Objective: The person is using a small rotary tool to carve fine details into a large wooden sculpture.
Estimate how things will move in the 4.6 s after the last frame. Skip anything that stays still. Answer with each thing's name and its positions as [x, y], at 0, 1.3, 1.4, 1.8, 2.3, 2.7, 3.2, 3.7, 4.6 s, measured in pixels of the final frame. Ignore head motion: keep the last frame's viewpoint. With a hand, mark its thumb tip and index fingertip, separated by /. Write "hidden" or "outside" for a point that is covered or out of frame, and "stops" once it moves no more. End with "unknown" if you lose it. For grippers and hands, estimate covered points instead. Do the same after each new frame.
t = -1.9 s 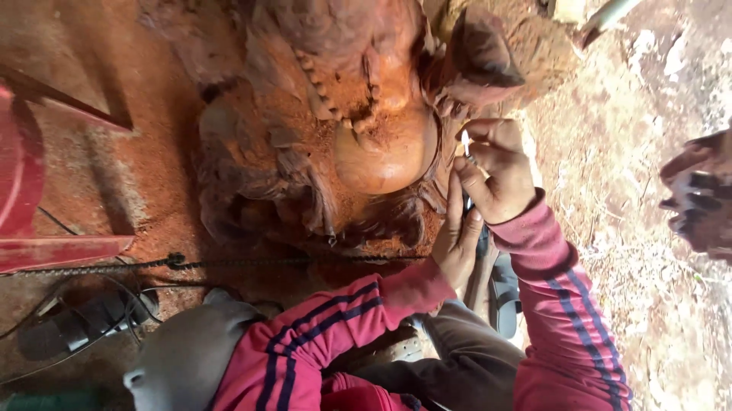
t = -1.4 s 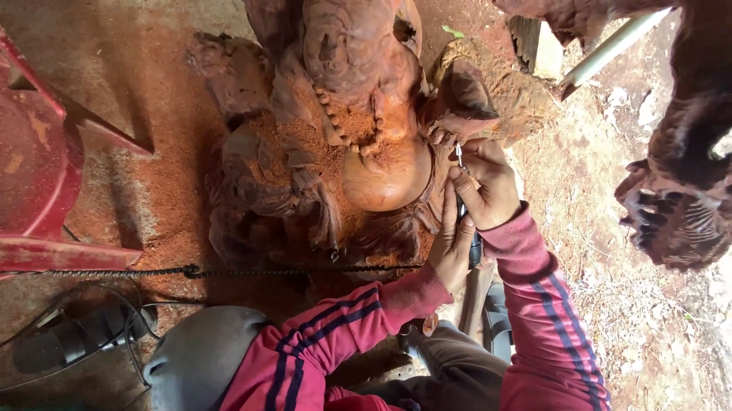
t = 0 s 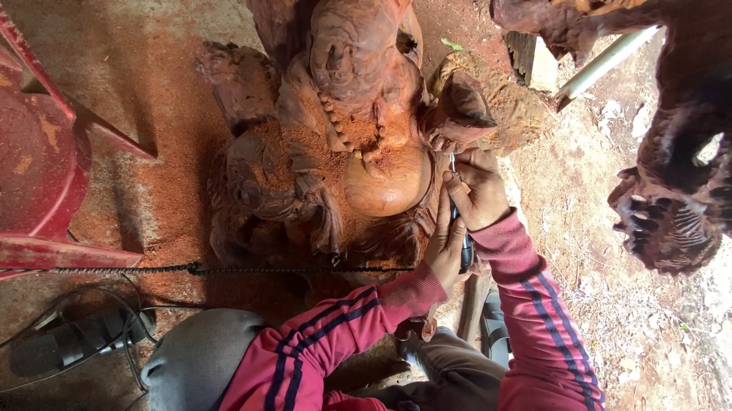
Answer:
black handheld rotary carving tool: [460, 217] [465, 217] [465, 217] [464, 216] [459, 207] [453, 204] [453, 207] [452, 207] [447, 202]
left hand: [464, 213]/[446, 176] [471, 218]/[451, 182] [470, 217]/[450, 181] [468, 218]/[449, 182] [465, 214]/[456, 174] [459, 215]/[452, 177] [452, 216]/[444, 180] stops

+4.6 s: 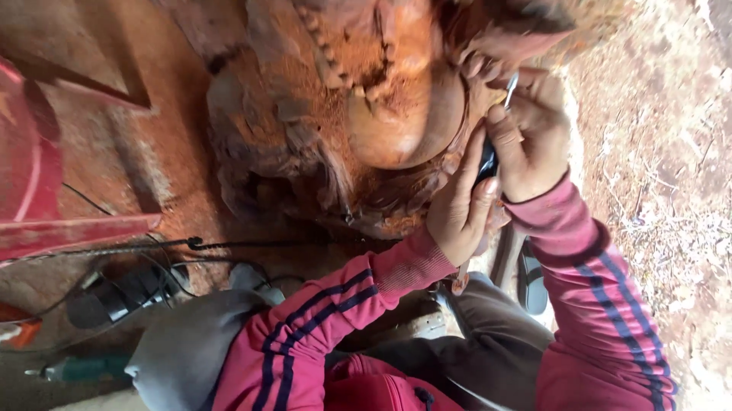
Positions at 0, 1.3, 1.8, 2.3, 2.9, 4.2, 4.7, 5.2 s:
black handheld rotary carving tool: [489, 154] [482, 153] [480, 155] [479, 153] [477, 150] [475, 151] [468, 154] [468, 155]
left hand: [491, 181]/[484, 131] [482, 178]/[478, 125] [481, 177]/[477, 126] [478, 177]/[474, 124] [478, 176]/[474, 123] [479, 175]/[474, 126] [475, 175]/[469, 123] [475, 177]/[469, 119]
right hand: [493, 109]/[489, 125] [490, 110]/[479, 116] [489, 112]/[476, 115] [487, 108]/[472, 104] [487, 107]/[471, 99] [492, 104]/[482, 127] [484, 107]/[476, 130] [476, 101]/[471, 117]

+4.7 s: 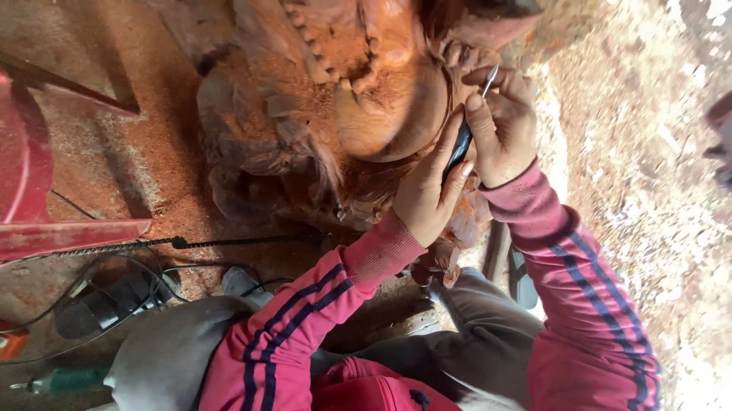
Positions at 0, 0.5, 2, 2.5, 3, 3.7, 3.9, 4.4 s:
black handheld rotary carving tool: [461, 142] [460, 143] [446, 143] [444, 140] [447, 136] [469, 167] [474, 171] [458, 161]
left hand: [468, 161]/[461, 112] [469, 163]/[460, 107] [451, 160]/[441, 110] [445, 156]/[432, 111] [450, 156]/[442, 108] [474, 169]/[450, 123] [484, 179]/[461, 121] [466, 169]/[447, 109]
right hand: [474, 96]/[467, 120] [467, 92]/[462, 109] [459, 97]/[452, 109] [458, 93]/[457, 109] [457, 90]/[451, 105] [466, 108]/[469, 122] [464, 114]/[466, 123] [455, 106]/[459, 122]

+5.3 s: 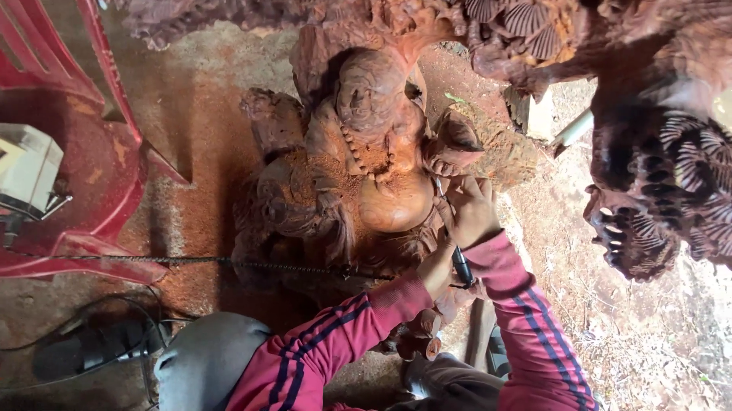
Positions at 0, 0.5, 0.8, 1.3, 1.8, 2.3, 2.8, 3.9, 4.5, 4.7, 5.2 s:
black handheld rotary carving tool: [454, 242] [458, 242] [459, 243] [462, 243] [464, 242] [465, 241] [462, 239] [458, 235] [425, 220] [398, 201] [390, 174]
left hand: [456, 265]/[458, 233] [458, 233]/[454, 223] [456, 230]/[454, 224] [461, 232]/[456, 225] [465, 230]/[460, 223] [464, 227]/[458, 221] [465, 229]/[455, 223] [462, 223]/[452, 214] [430, 230]/[421, 224] [407, 213]/[389, 202] [392, 186]/[378, 171]
right hand: [436, 201]/[451, 208] [440, 198]/[452, 203] [437, 201]/[451, 204] [441, 201]/[455, 208] [442, 202]/[457, 209] [445, 201]/[458, 208] [441, 200]/[454, 206] [438, 198]/[450, 197] [438, 198]/[435, 213] [418, 190]/[409, 205] [406, 165]/[393, 179]

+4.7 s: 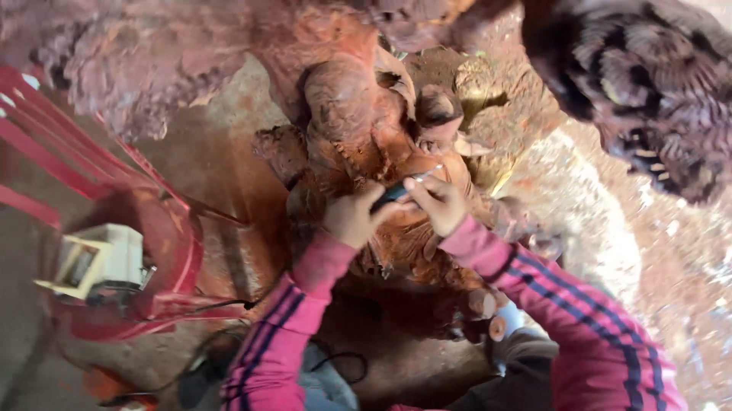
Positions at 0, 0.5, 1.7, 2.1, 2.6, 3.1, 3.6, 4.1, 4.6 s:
black handheld rotary carving tool: [390, 195] [376, 171] [376, 163] [368, 161] [395, 208] [418, 194] [421, 191] [418, 188] [401, 184]
left hand: [400, 205]/[384, 199] [380, 183]/[365, 171] [373, 171]/[360, 150] [367, 168]/[357, 148] [382, 201]/[395, 215] [410, 197]/[426, 201] [406, 196]/[423, 199] [406, 192]/[425, 203] [393, 188]/[409, 194]
right hand: [405, 179]/[403, 195] [387, 157]/[382, 174] [404, 159]/[397, 172] [396, 155]/[393, 168] [402, 172]/[408, 191] [416, 170]/[428, 188] [427, 165]/[438, 183] [421, 165]/[435, 185] [405, 158]/[416, 182]

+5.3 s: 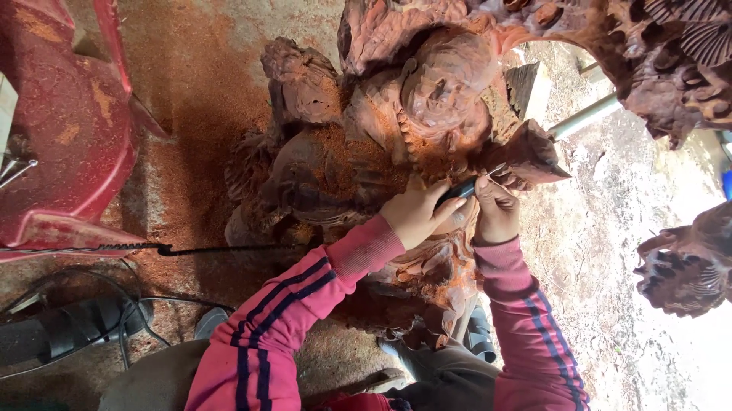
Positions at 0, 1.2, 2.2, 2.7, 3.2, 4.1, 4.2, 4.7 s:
left hand: [458, 199]/[448, 192] [460, 204]/[443, 198] [470, 210]/[445, 199] [470, 208]/[448, 194] [472, 211]/[446, 196] stops

